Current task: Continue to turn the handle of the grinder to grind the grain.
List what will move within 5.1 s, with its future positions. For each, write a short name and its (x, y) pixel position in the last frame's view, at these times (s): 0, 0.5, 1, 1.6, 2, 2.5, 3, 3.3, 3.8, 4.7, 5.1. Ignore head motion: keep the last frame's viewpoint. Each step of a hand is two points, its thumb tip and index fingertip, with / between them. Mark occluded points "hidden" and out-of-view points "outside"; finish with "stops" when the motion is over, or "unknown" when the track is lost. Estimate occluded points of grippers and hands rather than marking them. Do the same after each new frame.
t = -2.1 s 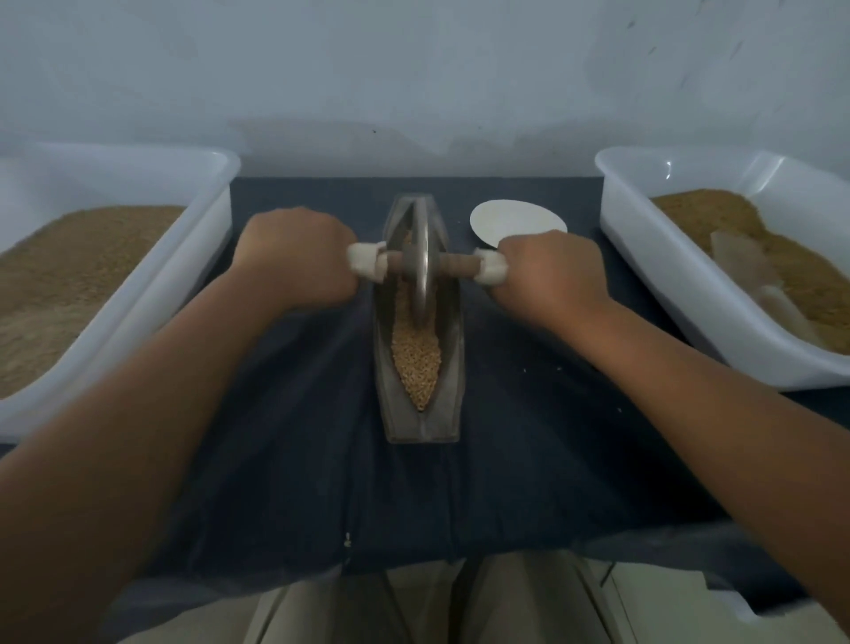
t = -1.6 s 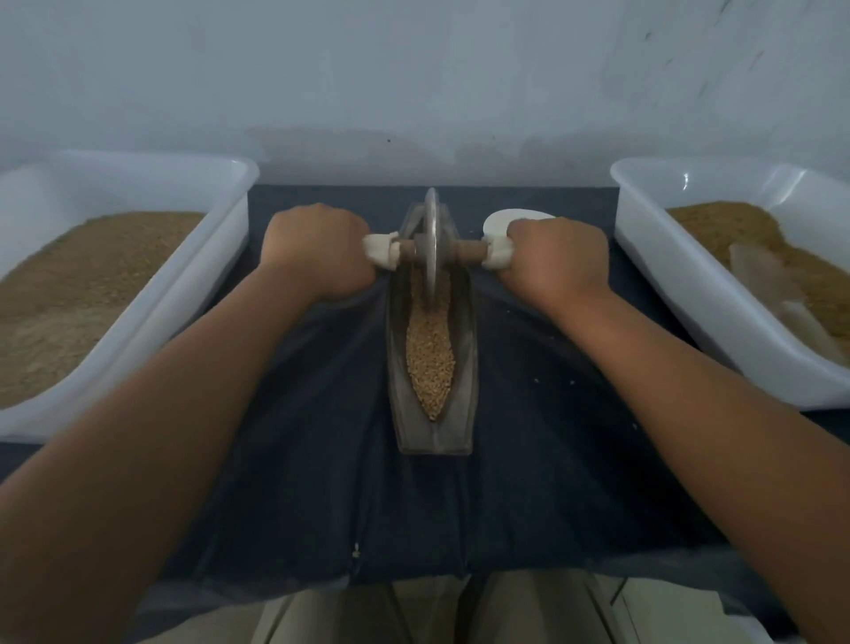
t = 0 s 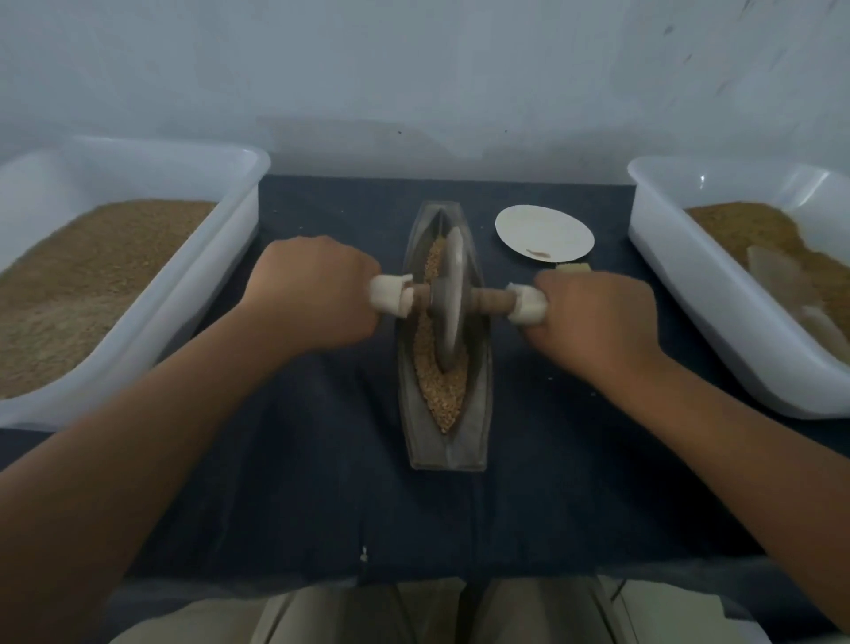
metal grinding wheel with handles: (453, 297) (447, 322) (447, 304) (448, 294) (442, 247) (444, 276) (447, 305) (442, 253) (445, 246) (453, 310) (442, 250)
left hand: (367, 306)/(350, 304) (359, 331)/(335, 327) (365, 314)/(345, 312) (365, 308)/(342, 305) (387, 260)/(358, 259) (371, 288)/(351, 285) (365, 317)/(343, 314) (385, 264)/(360, 264) (379, 260)/(360, 258) (365, 321)/(341, 318) (386, 261)/(359, 262)
right hand: (517, 293)/(559, 314) (525, 318)/(568, 333) (517, 296)/(561, 316) (515, 286)/(560, 308) (504, 236)/(535, 255) (510, 266)/(552, 286) (519, 300)/(564, 320) (508, 242)/(538, 264) (517, 252)/(538, 261) (526, 302)/(571, 323) (516, 240)/(540, 261)

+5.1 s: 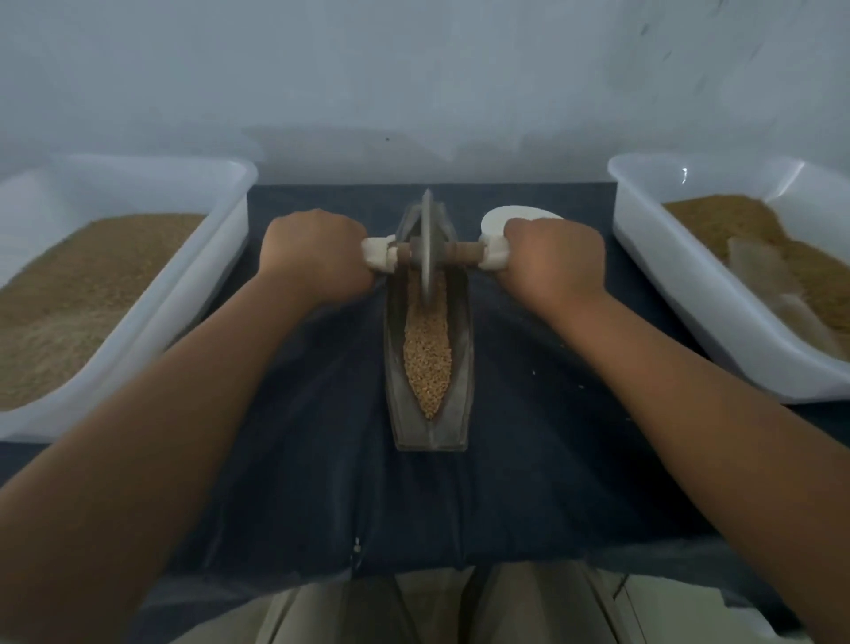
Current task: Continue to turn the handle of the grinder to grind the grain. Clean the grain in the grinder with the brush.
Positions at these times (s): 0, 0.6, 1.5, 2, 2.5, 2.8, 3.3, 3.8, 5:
metal grinding wheel with handles: (428, 252) (436, 253) (437, 312) (438, 309) (424, 270) (425, 280) (415, 282) (415, 282) (407, 263)
orange-handled brush: (557, 272) (557, 272) (557, 272) (557, 272) (557, 272) (557, 272) (587, 316) (532, 212) (508, 246)
left hand: (374, 266)/(348, 267) (375, 263)/(352, 262) (352, 324)/(330, 320) (353, 318)/(334, 316) (357, 292)/(345, 291) (360, 296)/(343, 304) (347, 297)/(340, 307) (359, 307)/(353, 305) (369, 302)/(349, 310)
right hand: (499, 240)/(524, 260) (490, 239)/(523, 265) (508, 306)/(552, 324) (518, 316)/(550, 323) (498, 271)/(522, 266) (511, 269)/(508, 217) (577, 329)/(558, 302) (536, 202)/(539, 198) (483, 239)/(484, 263)

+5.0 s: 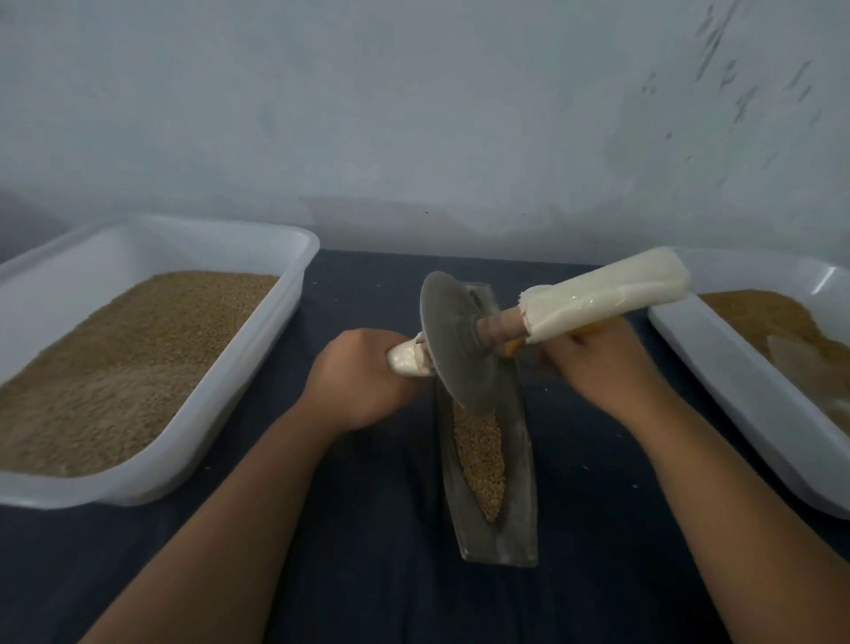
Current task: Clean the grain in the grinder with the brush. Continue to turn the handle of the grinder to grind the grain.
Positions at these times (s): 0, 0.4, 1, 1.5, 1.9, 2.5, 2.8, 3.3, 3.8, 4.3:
metal grinding wheel with handles: (462, 341) (448, 313) (443, 309) (441, 307) (443, 307) (449, 315) (460, 330) (480, 378) (473, 350) (475, 368)
orange-handled brush: (564, 335) (558, 416) (547, 377) (548, 388) (582, 379) (664, 353) (620, 392) (624, 421) (629, 452) (629, 452)
left hand: (422, 376)/(403, 383) (413, 360)/(405, 362) (404, 358)/(397, 362) (403, 359)/(395, 359) (403, 357)/(399, 357) (404, 355)/(389, 365) (406, 358)/(391, 369) (411, 381)/(392, 380) (411, 361)/(397, 360) (405, 381)/(390, 379)
right hand: (539, 325)/(539, 348) (555, 351)/(567, 390) (549, 320)/(562, 357) (538, 332)/(548, 370) (594, 317)/(591, 352) (676, 354)/(655, 348) (652, 438)/(600, 384) (550, 415)/(541, 359) (532, 337)/(556, 352) (538, 353)/(570, 371)

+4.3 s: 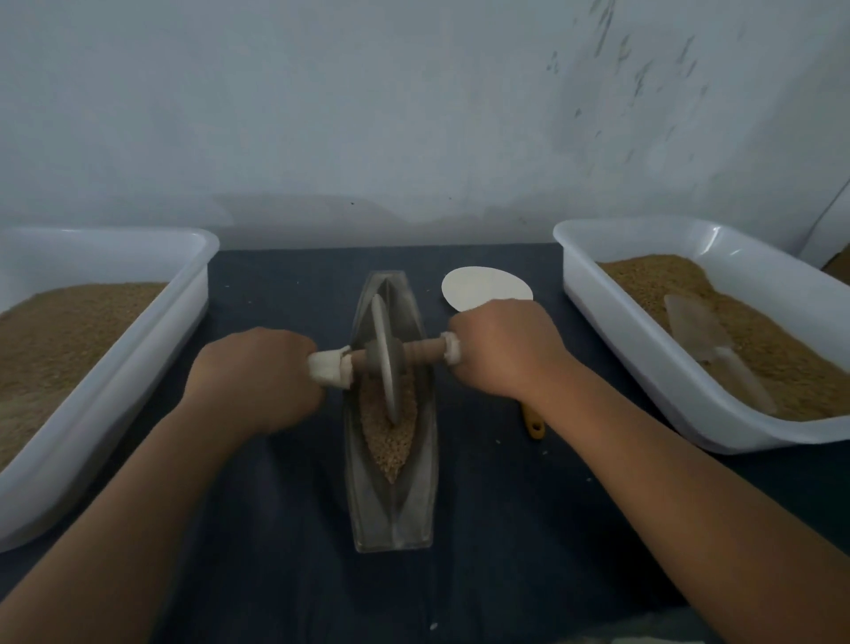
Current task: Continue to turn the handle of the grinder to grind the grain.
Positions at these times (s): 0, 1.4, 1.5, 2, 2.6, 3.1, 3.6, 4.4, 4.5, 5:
metal grinding wheel with handles: (386, 359) (385, 335) (386, 336) (390, 338) (388, 352) (389, 380) (397, 381) (396, 359) (396, 324) (396, 365)
left hand: (316, 380)/(300, 379) (322, 356)/(305, 355) (325, 356)/(307, 356) (323, 353)/(304, 354) (316, 374)/(298, 375) (306, 420)/(295, 414) (306, 414)/(298, 408) (318, 382)/(302, 378) (326, 340)/(309, 337) (317, 392)/(299, 389)
right hand: (448, 336)/(478, 350) (447, 311)/(470, 329) (445, 313)/(473, 332) (452, 322)/(479, 340) (454, 332)/(483, 347) (467, 368)/(502, 377) (470, 367)/(504, 383) (467, 351)/(496, 365) (461, 316)/(483, 333) (467, 353)/(498, 368)

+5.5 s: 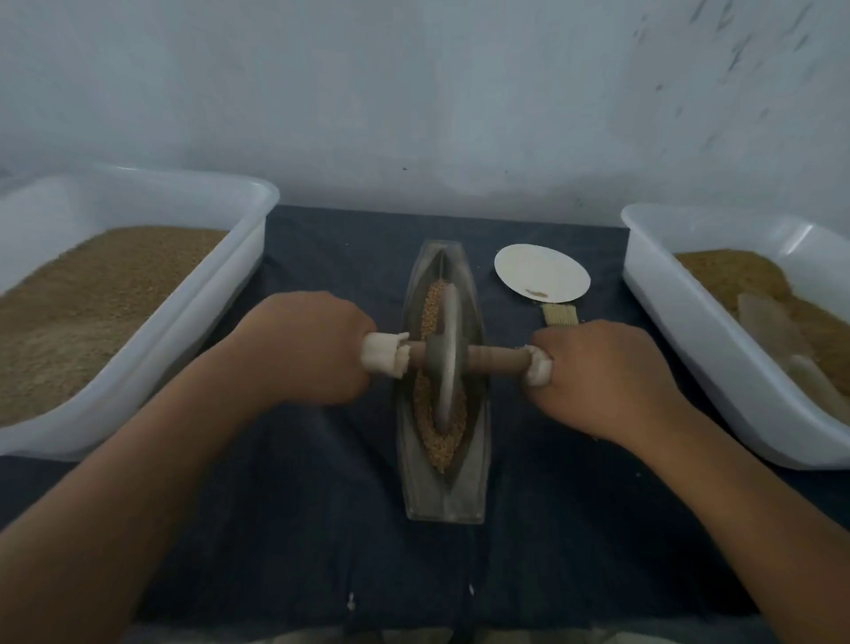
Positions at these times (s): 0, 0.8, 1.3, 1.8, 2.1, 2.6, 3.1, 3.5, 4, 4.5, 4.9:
metal grinding wheel with handles: (448, 356) (448, 321) (451, 360) (447, 324) (443, 330) (434, 364) (444, 322) (442, 289) (445, 333) (454, 346) (444, 304)
left hand: (362, 372)/(345, 363) (372, 333)/(356, 329) (358, 370)/(342, 364) (369, 332)/(357, 327) (368, 343)/(353, 338) (352, 383)/(336, 378) (371, 330)/(357, 329) (375, 304)/(359, 303) (362, 347)/(347, 343) (364, 349)/(349, 343) (373, 325)/(359, 321)
right hand: (533, 355)/(566, 376) (523, 310)/(549, 336) (532, 356)/(571, 379) (526, 318)/(554, 345) (526, 318)/(551, 341) (534, 343)/(565, 372) (527, 308)/(554, 338) (531, 284)/(546, 307) (529, 320)/(558, 345) (533, 345)/(565, 374) (518, 289)/(542, 313)

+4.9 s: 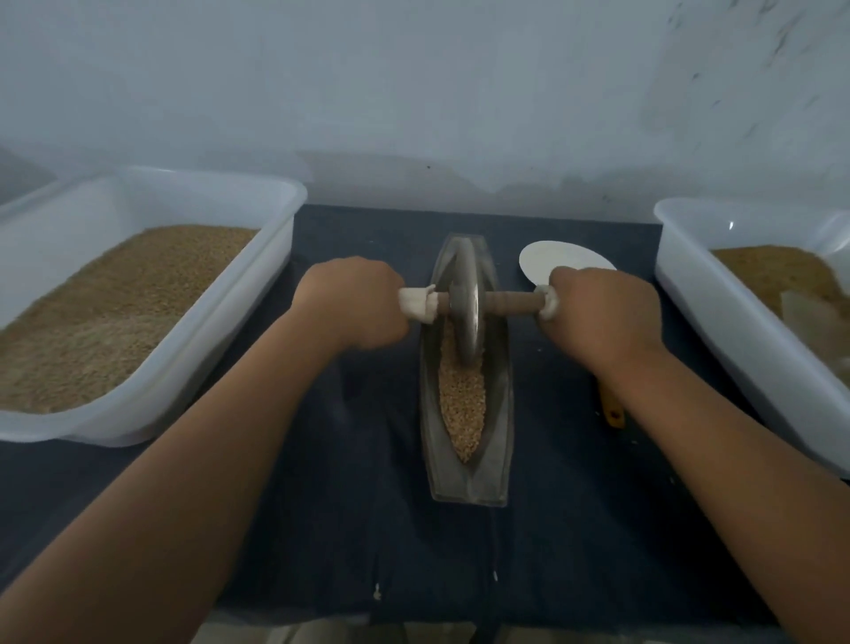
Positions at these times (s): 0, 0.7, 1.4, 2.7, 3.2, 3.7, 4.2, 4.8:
metal grinding wheel with handles: (469, 301) (474, 321) (475, 325) (470, 322) (467, 303) (463, 324) (461, 344) (461, 343)
left hand: (399, 321)/(385, 318) (399, 318)/(386, 314) (399, 332)/(385, 326) (396, 329)/(383, 326) (405, 315)/(388, 312) (395, 337)/(377, 332) (392, 349)/(374, 343) (392, 352)/(373, 345)
right hand: (544, 287)/(570, 311) (555, 319)/(584, 348) (550, 319)/(580, 344) (555, 311)/(579, 337) (545, 284)/(565, 306) (550, 309)/(575, 331) (555, 334)/(579, 359) (554, 330)/(581, 353)

